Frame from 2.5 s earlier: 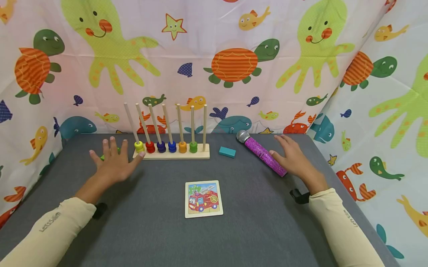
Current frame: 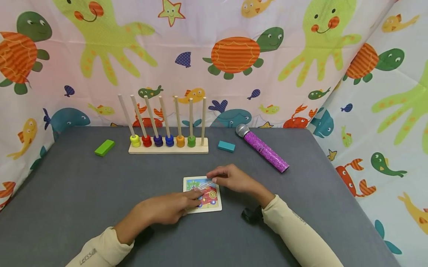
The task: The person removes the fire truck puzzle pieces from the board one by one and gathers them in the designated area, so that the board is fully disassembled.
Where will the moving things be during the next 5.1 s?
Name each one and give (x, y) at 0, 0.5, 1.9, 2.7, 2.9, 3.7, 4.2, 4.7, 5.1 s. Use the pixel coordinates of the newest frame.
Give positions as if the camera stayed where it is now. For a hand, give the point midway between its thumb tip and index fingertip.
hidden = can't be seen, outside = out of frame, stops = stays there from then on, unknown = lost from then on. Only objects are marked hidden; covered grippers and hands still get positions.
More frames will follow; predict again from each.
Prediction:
blue-green corner puzzle piece: (191, 184) (191, 184) (191, 184) (191, 183) (191, 182) (192, 182) (203, 175) (217, 171) (227, 173)
right hand: (212, 178) (208, 178) (195, 179) (194, 177) (193, 177) (193, 177) (205, 169) (220, 166) (228, 167)

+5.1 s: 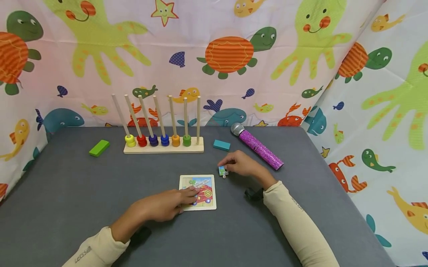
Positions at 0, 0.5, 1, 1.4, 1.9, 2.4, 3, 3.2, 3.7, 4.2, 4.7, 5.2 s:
sky and tree edge puzzle piece: (197, 182) (197, 182) (197, 182) (197, 182) (197, 182) (197, 182) (195, 182) (195, 180) (196, 180) (204, 173) (223, 167) (235, 165)
right hand: (223, 166) (228, 166) (230, 163) (226, 163) (212, 170) (197, 177) (193, 178) (193, 175) (199, 177) (205, 169) (225, 163) (237, 160)

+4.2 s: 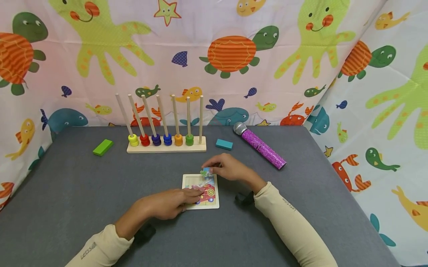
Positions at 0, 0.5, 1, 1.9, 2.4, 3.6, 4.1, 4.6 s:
sky and tree edge puzzle piece: (207, 172) (226, 166) (238, 164) (241, 167) (242, 168) hidden (243, 167) (243, 167)
right hand: (208, 168) (227, 162) (239, 159) (243, 163) (244, 162) (220, 172) (211, 176) (208, 178)

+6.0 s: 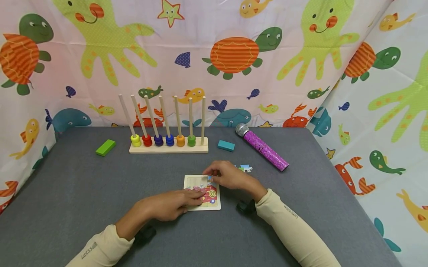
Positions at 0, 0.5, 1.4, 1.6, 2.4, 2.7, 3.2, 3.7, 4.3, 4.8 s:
blue corner puzzle piece with ladder: (209, 180) (212, 182) (233, 172) (240, 169) (256, 167) stops
right hand: (209, 176) (211, 181) (232, 168) (241, 165) (256, 164) (256, 166) (257, 165) (256, 161) (240, 163) (225, 171)

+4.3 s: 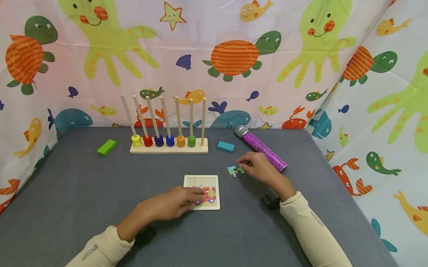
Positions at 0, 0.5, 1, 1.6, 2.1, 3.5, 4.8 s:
truck cab edge puzzle piece: hidden (190, 193) (190, 193) (190, 193) (190, 193) (193, 189) (230, 179)
left hand: (202, 200) (190, 188) (190, 191) unknown
right hand: (240, 164) (224, 171) (209, 179) (198, 188) (198, 187) (195, 184) (230, 175)

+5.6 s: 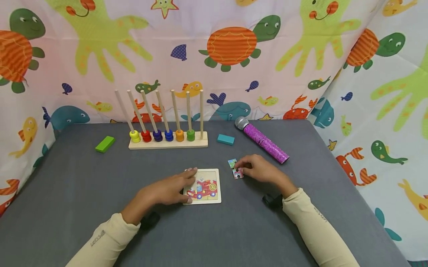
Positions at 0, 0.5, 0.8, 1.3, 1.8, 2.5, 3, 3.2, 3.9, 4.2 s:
red truck center puzzle piece: (202, 186) (202, 186) (202, 186) (202, 186) (202, 186) (202, 185) (201, 185) (201, 184) (210, 177) (222, 173)
right hand: (239, 168) (238, 161) (220, 167) (205, 174) (206, 175) (206, 175) (203, 178) (202, 180) (212, 170) (222, 166)

